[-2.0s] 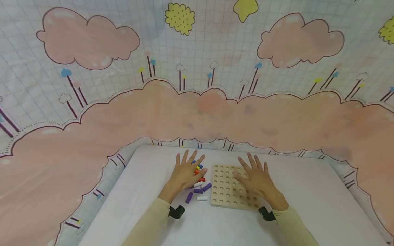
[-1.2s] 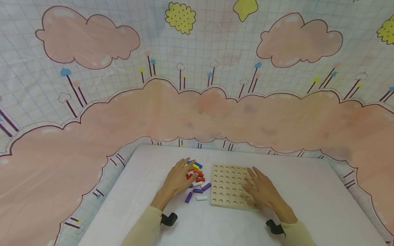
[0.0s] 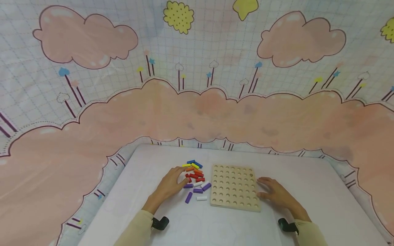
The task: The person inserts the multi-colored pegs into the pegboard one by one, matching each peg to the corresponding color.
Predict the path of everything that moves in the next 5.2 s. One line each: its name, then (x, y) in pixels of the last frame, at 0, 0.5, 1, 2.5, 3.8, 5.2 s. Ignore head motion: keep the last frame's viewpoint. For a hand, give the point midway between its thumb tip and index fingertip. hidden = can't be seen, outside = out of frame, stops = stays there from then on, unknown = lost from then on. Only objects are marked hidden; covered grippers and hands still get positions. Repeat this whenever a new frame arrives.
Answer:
purple peg: (188, 186) (188, 186) (189, 186) (187, 179) (204, 161) (216, 161)
left hand: (184, 174) (183, 177) (185, 185) (186, 180) (203, 161) (214, 162)

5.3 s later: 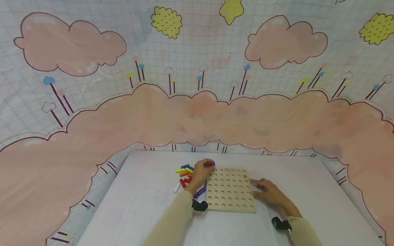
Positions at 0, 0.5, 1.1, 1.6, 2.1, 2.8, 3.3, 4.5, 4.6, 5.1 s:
purple peg: (184, 203) (184, 203) (184, 203) (184, 203) (184, 203) (184, 203) (183, 201) (180, 193) (180, 192) (182, 186)
left hand: (210, 164) (213, 167) (206, 164) (199, 166) (190, 177) (183, 192) (182, 197) (179, 195) (179, 193) (180, 187)

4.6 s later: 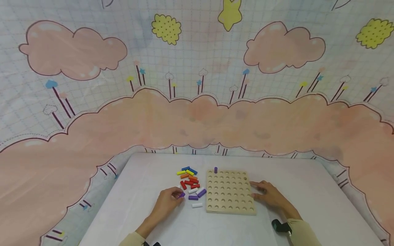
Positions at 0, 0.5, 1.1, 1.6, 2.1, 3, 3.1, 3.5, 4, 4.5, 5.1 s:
purple peg: (181, 195) (183, 189) (186, 177) (191, 171) (199, 168) (206, 165) (206, 164) (208, 165) stops
left hand: (180, 196) (181, 190) (185, 178) (190, 172) (197, 168) (204, 166) (204, 166) (207, 166) stops

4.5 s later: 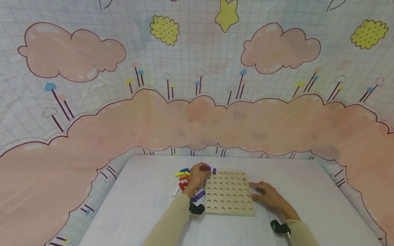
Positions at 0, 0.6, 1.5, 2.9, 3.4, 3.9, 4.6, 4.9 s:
purple peg: (193, 200) (193, 200) (193, 200) (193, 200) (193, 200) (193, 198) (190, 190) (191, 188)
left hand: (206, 169) (205, 170) (204, 164) (191, 186) (192, 192) (191, 199) (189, 191) (189, 188)

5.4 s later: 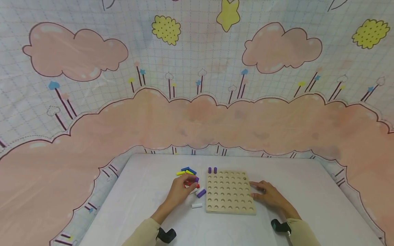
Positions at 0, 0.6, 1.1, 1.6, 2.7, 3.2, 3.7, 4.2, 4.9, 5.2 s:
purple peg: (196, 180) (201, 173) (206, 170) (209, 171) (214, 172) (215, 171) (215, 173) stops
left hand: (193, 181) (200, 174) (203, 171) (207, 171) (212, 173) (213, 172) (212, 173) (209, 172) (200, 170) (197, 172)

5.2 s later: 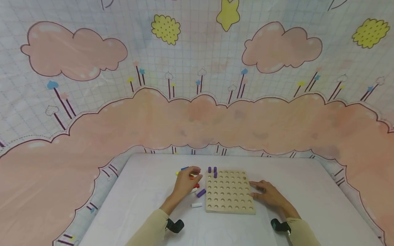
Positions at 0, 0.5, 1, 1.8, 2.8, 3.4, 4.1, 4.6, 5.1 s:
purple peg: (201, 193) (201, 193) (201, 193) (201, 193) (195, 182) (194, 178) (199, 172) (203, 170) (205, 170)
left hand: (197, 173) (194, 182) (196, 188) (199, 193) (193, 183) (193, 178) (197, 173) (201, 171) (203, 171)

